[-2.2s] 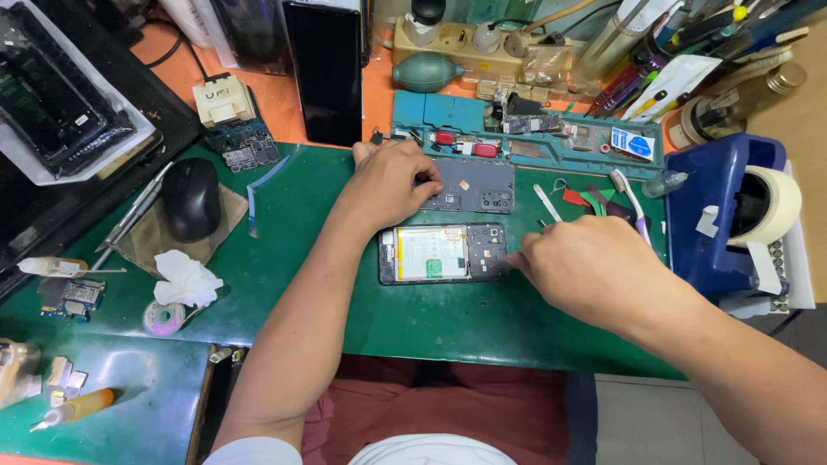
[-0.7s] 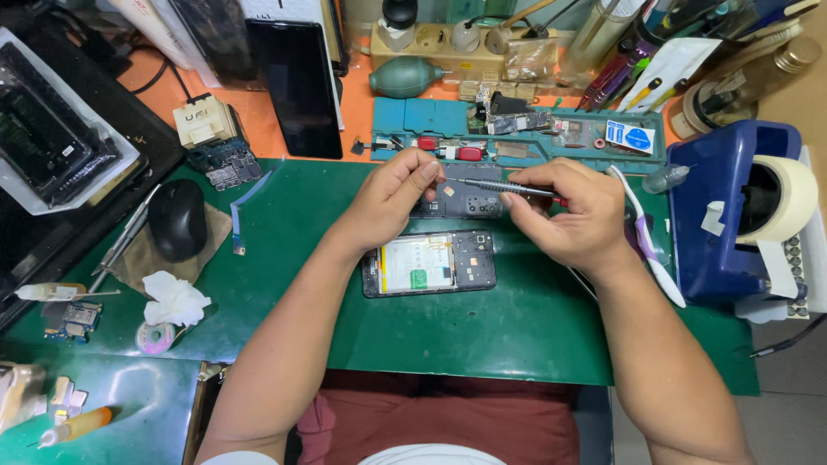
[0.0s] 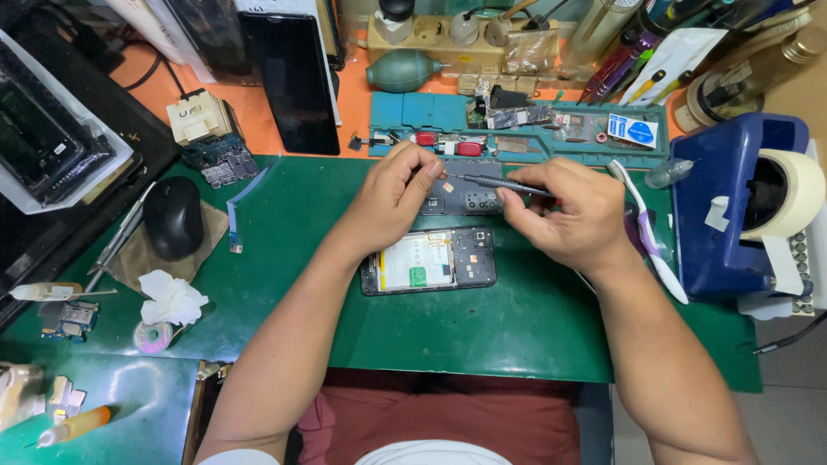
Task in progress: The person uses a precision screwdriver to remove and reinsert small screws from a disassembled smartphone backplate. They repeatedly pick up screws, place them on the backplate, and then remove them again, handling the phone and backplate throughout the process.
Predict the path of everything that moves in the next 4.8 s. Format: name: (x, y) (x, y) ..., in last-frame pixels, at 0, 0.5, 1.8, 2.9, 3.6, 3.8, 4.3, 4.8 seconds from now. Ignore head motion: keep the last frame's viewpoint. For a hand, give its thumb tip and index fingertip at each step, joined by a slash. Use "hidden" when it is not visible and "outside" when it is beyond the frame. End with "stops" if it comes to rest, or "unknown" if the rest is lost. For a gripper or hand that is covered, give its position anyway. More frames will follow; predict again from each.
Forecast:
precision screwdriver with red cap: (514, 186) (512, 246) (481, 274) (535, 190) (533, 196) (534, 198) (519, 239) (493, 272)
left hand: (437, 161)/(441, 176) (410, 145)/(412, 172) (411, 155)/(413, 151) (468, 218)/(475, 156) (465, 212)/(473, 146) (466, 217)/(473, 142) (419, 164)/(427, 118) (414, 152)/(399, 96)
right hand: (503, 187)/(509, 179) (511, 257)/(521, 241) (489, 278)/(514, 274) (526, 194)/(534, 190) (521, 202)/(528, 192) (524, 204)/(529, 193) (516, 247)/(519, 235) (489, 274)/(495, 268)

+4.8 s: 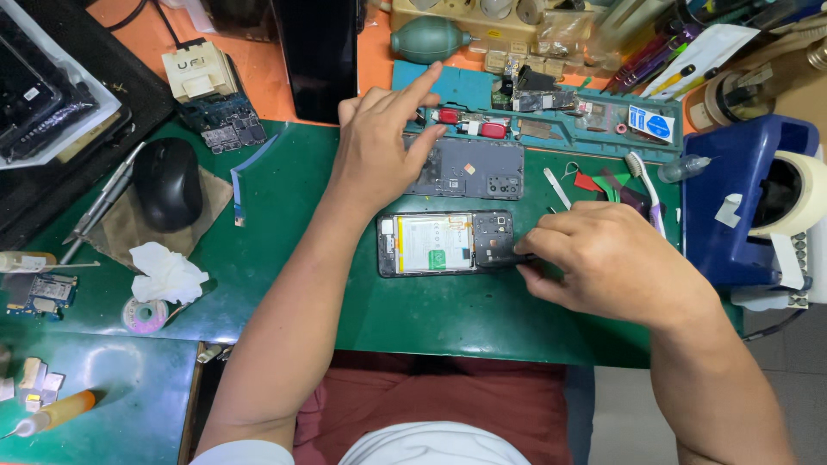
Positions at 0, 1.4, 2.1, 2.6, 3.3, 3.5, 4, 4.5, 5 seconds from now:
precision screwdriver with red cap: (526, 258) (496, 255) (498, 250) (565, 202) (566, 143) (556, 139) (557, 141) (547, 144) (565, 151)
left hand: (443, 131)/(437, 68) (458, 168)/(453, 162) (456, 159)/(443, 160) (460, 155)/(468, 118) (468, 140)/(454, 78) (455, 128)/(442, 69) (447, 129)/(434, 62) (453, 130)/(434, 64) (454, 135)/(444, 71)
right hand: (521, 261)/(528, 254) (506, 267)/(522, 243) (501, 264)/(521, 248) (566, 216)/(588, 201) (561, 155)/(579, 134) (548, 145)/(577, 132) (550, 145)/(578, 135) (539, 145)/(553, 134) (559, 156)/(577, 144)

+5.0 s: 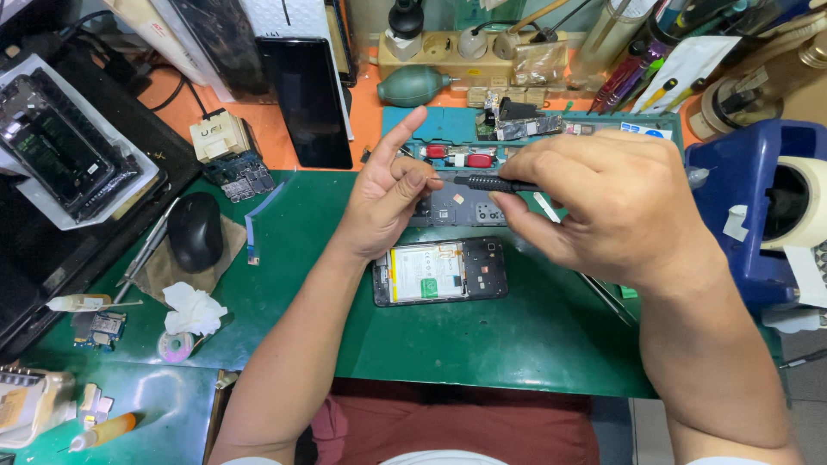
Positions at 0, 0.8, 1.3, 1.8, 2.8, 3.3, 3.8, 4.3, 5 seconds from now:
precision screwdriver with red cap: (499, 183) (495, 189) (476, 192) (498, 194) (387, 302) (380, 304) hidden hidden (563, 165)
left hand: (420, 173)/(415, 115) (428, 176)/(426, 119) (430, 177)/(431, 121) (437, 184)/(437, 125) (415, 151)/(403, 102) (413, 151)/(407, 106) (420, 156)/(420, 118) (421, 158)/(419, 123) (436, 205)/(436, 200)
right hand: (494, 188)/(509, 176) (489, 192)/(503, 181) (507, 186)/(489, 199) (490, 198)/(507, 187) (390, 304)/(400, 296) (382, 309)/(424, 305) (383, 317)/(390, 286) (410, 291)/(410, 298) (571, 169)/(575, 155)

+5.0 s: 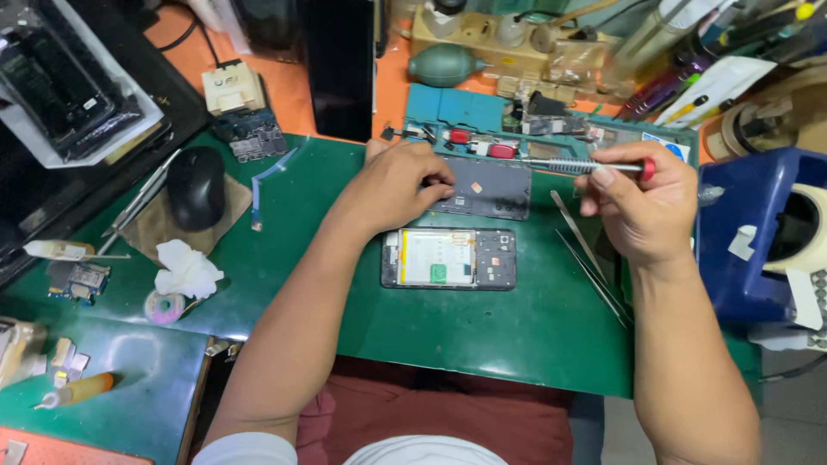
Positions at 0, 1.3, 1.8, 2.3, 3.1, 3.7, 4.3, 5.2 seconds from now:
precision screwdriver with red cap: (588, 167) (552, 208) (517, 277) (613, 202) (575, 210) (576, 197) (589, 193) (537, 228)
left hand: (451, 192)/(450, 188) (450, 188)/(462, 159) (450, 184)/(464, 155) (477, 191)/(491, 162) (478, 162)/(478, 130) (488, 171)/(481, 130) (515, 215)/(529, 167) (482, 170)/(497, 138)
right hand: (596, 171)/(601, 158) (553, 217)/(542, 210) (517, 271)/(494, 252) (609, 196)/(565, 194) (566, 218)/(570, 199) (572, 201)/(592, 170) (565, 204)/(626, 136) (525, 249)/(537, 193)

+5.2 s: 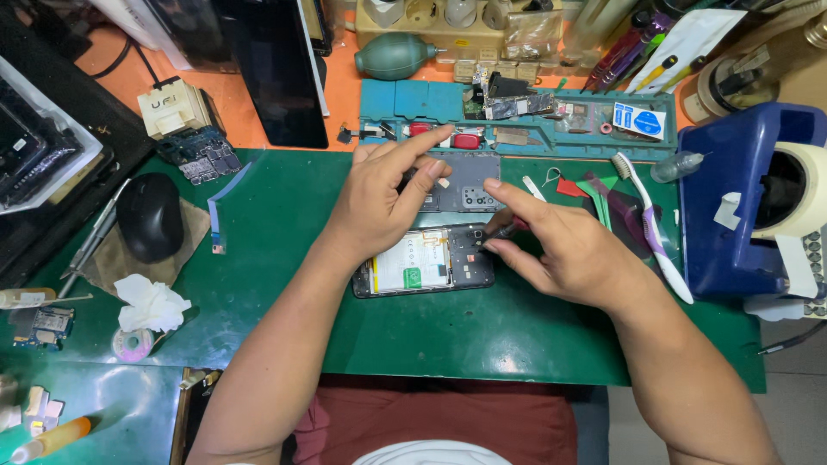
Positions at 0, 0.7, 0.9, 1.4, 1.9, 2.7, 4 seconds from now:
precision screwdriver with red cap: (501, 223) (494, 235) (492, 236) (503, 228) (524, 212) (560, 185) (574, 177)
left hand: (438, 167)/(451, 131) (416, 176)/(420, 162) (426, 181)/(428, 165) (474, 184)/(480, 182) (479, 184)/(475, 181) (482, 181)/(473, 179) (456, 170)/(452, 141)
right hand: (493, 246)/(495, 187) (481, 253)/(484, 195) (485, 246)/(475, 198) (493, 241)/(487, 194) (488, 253)/(463, 221) (533, 187)/(586, 123) (556, 187)/(635, 129)

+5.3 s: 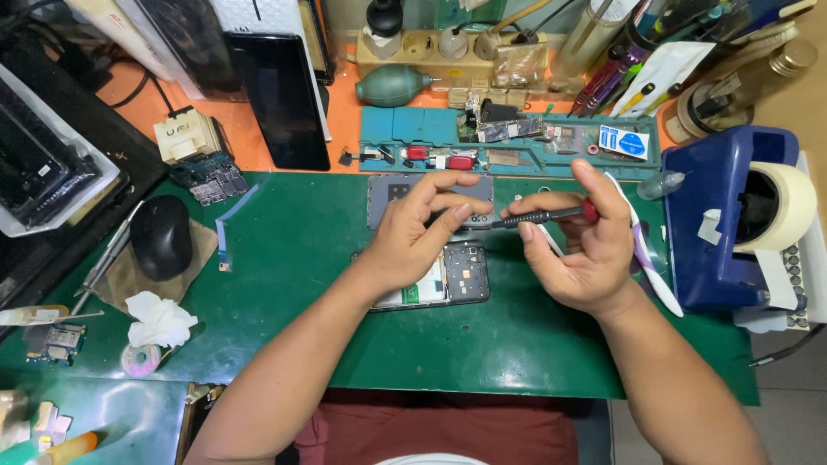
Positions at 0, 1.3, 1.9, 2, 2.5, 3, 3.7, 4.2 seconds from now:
precision screwdriver with red cap: (540, 216) (497, 247) (491, 248) (494, 245) (491, 256) (509, 242) (549, 230) (550, 229)
left hand: (466, 206)/(476, 179) (412, 159)/(416, 139) (411, 197)/(415, 191) (410, 200)/(412, 199) (412, 209)/(411, 209) (414, 207)/(406, 210) (451, 201)/(452, 171) (452, 209)/(449, 163)
right hand: (526, 228)/(586, 159) (497, 259)/(482, 200) (494, 256)/(475, 205) (491, 254)/(479, 208) (485, 265)/(476, 215) (505, 253)/(496, 201) (527, 238)/(609, 195) (528, 238)/(609, 197)

